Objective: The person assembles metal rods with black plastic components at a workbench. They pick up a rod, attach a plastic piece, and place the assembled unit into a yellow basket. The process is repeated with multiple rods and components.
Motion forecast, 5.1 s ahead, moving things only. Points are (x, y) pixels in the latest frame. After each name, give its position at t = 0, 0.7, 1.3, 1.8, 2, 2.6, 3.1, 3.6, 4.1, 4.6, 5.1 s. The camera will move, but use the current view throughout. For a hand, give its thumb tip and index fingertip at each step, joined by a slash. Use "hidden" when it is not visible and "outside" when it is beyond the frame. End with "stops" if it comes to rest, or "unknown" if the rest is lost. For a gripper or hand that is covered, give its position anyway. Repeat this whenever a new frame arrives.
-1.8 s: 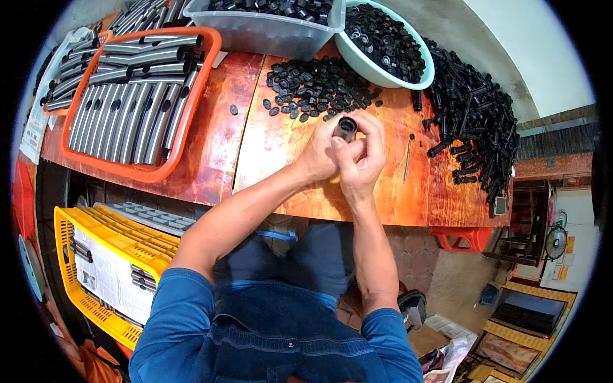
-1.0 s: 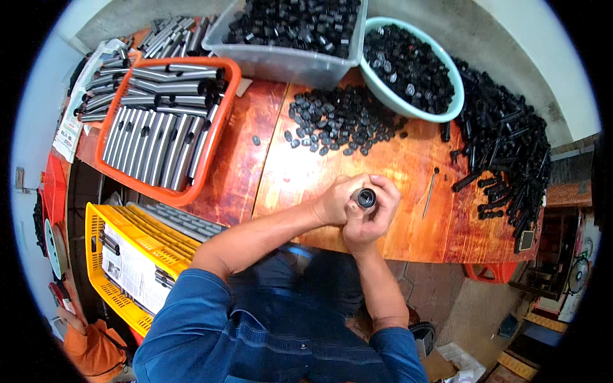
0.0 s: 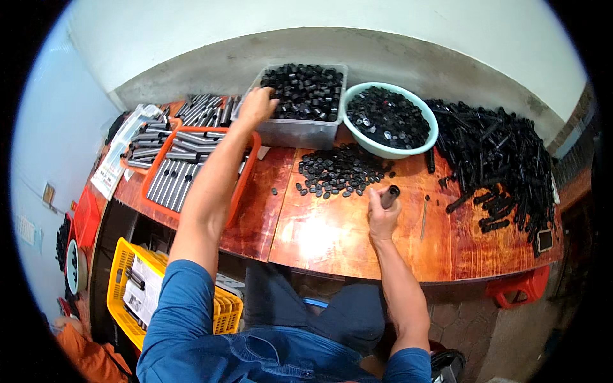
metal tube with side hole and black core: (389, 198) (363, 195) (351, 193) (348, 189) (351, 190) (342, 197) (343, 202) (338, 191) (341, 200) (343, 198) (349, 190)
black plastic end cap: hidden hidden (330, 155) (337, 169) (340, 170) hidden hidden hidden hidden hidden hidden
left hand: (277, 101)/(273, 95) (270, 105)/(271, 103) (322, 150)/(325, 147) (330, 170)/(336, 164) (332, 170)/(337, 166) (329, 170)/(345, 170) (327, 176)/(342, 176) (323, 166)/(333, 170) (323, 173)/(345, 175) (329, 170)/(351, 170) (336, 171)/(352, 171)
right hand: (371, 189)/(373, 200) (355, 197)/(361, 192) (348, 197)/(355, 183) (348, 200)/(356, 184) (348, 200)/(356, 183) (340, 207)/(350, 193) (341, 213)/(347, 200) (345, 205)/(350, 189) (344, 213)/(345, 200) (343, 207)/(352, 193) (348, 202)/(356, 185)

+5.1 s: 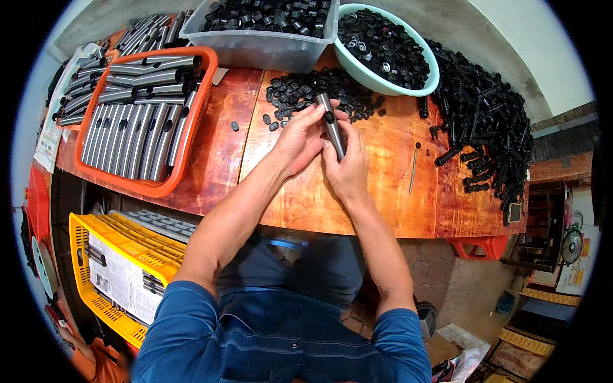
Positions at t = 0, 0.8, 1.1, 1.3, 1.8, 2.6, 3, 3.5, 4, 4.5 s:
metal tube with side hole and black core: (332, 127) (320, 129) (329, 132) (336, 137) stops
thin metal pick tool: (413, 171) (413, 171) (413, 169) (413, 167) (367, 158) (360, 152) (376, 138) (372, 140) stops
left hand: (318, 101)/(336, 102) (316, 102)/(327, 99) (326, 109)/(337, 105) (333, 116)/(347, 109) (332, 117)/(347, 108) (334, 118)/(350, 107) (335, 119)/(349, 109) (338, 121)/(350, 110) stops
right hand: (329, 142)/(341, 122) (348, 138)/(353, 133) (419, 159)/(425, 162) (418, 171)/(425, 175) (371, 154)/(371, 145) (367, 149)/(369, 136) (384, 137)/(383, 130) (377, 140)/(377, 134) (369, 140)/(370, 134) (373, 141)/(375, 135)

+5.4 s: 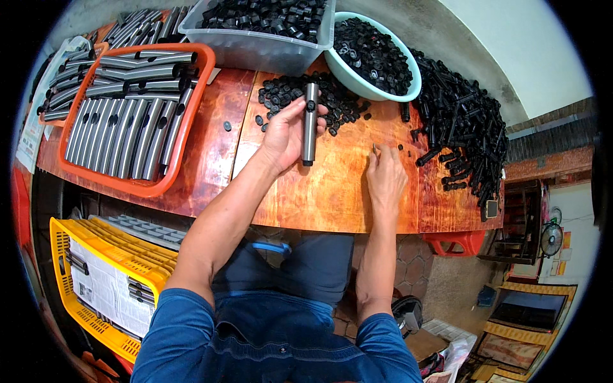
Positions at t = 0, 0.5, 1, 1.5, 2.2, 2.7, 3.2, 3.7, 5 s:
metal tube with side hole and black core: (309, 124) (300, 117) (303, 119) (308, 124) (317, 134) (322, 141) (320, 142) (316, 146) (319, 164)
left hand: (303, 99)/(318, 93) (290, 94)/(300, 91) (295, 97)/(306, 92) (304, 102)/(314, 95) (316, 111)/(326, 104) (324, 119)/(333, 111) (329, 121)/(334, 115) (325, 121)/(335, 123) (340, 143)/(334, 158)
right hand: (375, 154)/(379, 148) (334, 133)/(337, 129) (341, 133)/(342, 132) (338, 147)/(339, 137) (341, 138)/(347, 127) (333, 137)/(340, 126) (333, 138)/(338, 127) (326, 138)/(335, 127) (343, 131)/(340, 126)

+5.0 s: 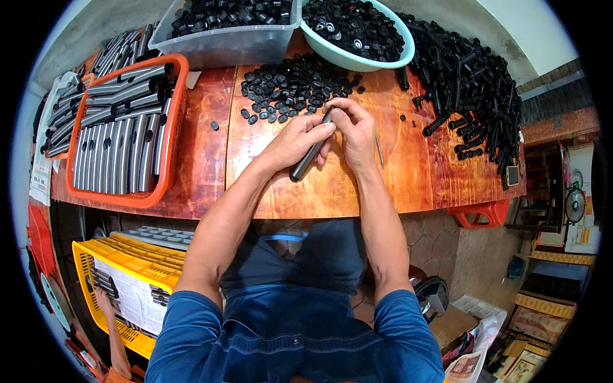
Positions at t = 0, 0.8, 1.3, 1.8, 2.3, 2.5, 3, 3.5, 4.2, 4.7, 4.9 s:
metal tube with side hole and black core: (313, 148) (316, 129) (303, 150) (301, 154) (296, 159) (296, 159) (297, 161) (298, 169) (251, 183) (223, 229) (207, 233)
left hand: (331, 123)/(329, 140) (329, 135)/(328, 115) (310, 156)/(311, 140) (303, 163)/(309, 143) (297, 170)/(297, 151) (297, 169)/(295, 153) (300, 171)/(298, 153) (302, 177)/(297, 164) (245, 163)/(263, 168) (221, 219)/(231, 213) (208, 226)/(212, 213)
right hand: (332, 110)/(329, 105) (335, 115)/(332, 103) (330, 150)/(326, 138) (324, 157)/(323, 151) (322, 159)/(323, 153) (306, 122)/(312, 114) (293, 112)/(308, 98) (299, 118)/(315, 97) (327, 109)/(336, 101) (323, 106)/(332, 97) (319, 107)/(329, 97)

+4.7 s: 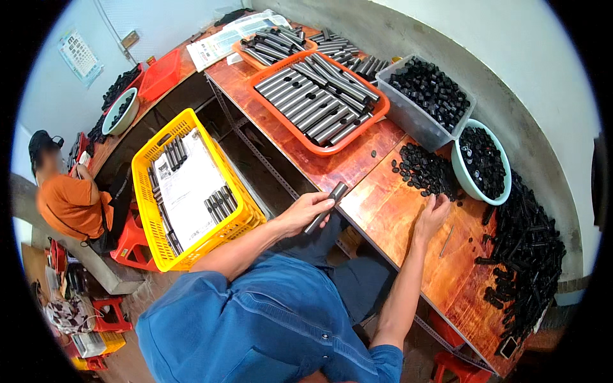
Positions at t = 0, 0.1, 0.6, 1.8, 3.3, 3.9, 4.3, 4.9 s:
metal tube with side hole and black core: (326, 208) (315, 200) (208, 166) (208, 216) hidden hidden hidden hidden
hollow metal tube with side hole: hidden hidden hidden hidden hidden (358, 88) (421, 163) (423, 182)
left hand: (334, 201)/(338, 205) (323, 197)/(328, 194) (207, 164)/(203, 158) (212, 217)/(202, 205) (341, 97)/(349, 87) (356, 90)/(368, 77) (422, 145)/(434, 146) (422, 170)/(424, 165)
right hand: (433, 196)/(441, 195) (430, 195)/(439, 194) (429, 196)/(437, 194) (429, 196)/(434, 194) (424, 203)/(428, 198) stops

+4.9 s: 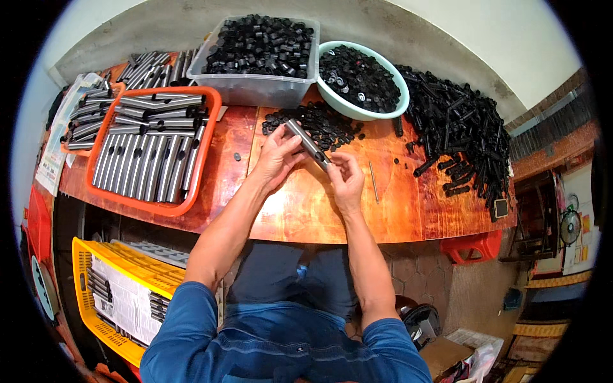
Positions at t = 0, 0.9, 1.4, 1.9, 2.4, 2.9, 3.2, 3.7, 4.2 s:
hollow metal tube with side hole: (308, 145) (315, 162) (306, 149) (303, 146) (305, 148) (303, 145) (293, 137) (283, 131) (289, 132)
long black plastic insert: (425, 167) (425, 167) (425, 167) (436, 169) (335, 177) (319, 175) (317, 176) (305, 182) (305, 180)
left hand: (299, 135)/(298, 126) (317, 155)/(325, 155) (307, 140)/(313, 134) (303, 136)/(310, 129) (307, 136)/(314, 130) (312, 141)/(310, 127) (288, 124)/(298, 124) (271, 117)/(287, 116) (278, 119)/(295, 112)
right hand: (329, 164)/(332, 155) (355, 154)/(357, 146) (423, 175)/(427, 175) (429, 172)/(437, 174) (345, 195)/(339, 184) (326, 189)/(315, 185) (325, 190)/(314, 187) (314, 200)/(315, 190) (311, 195)/(314, 186)

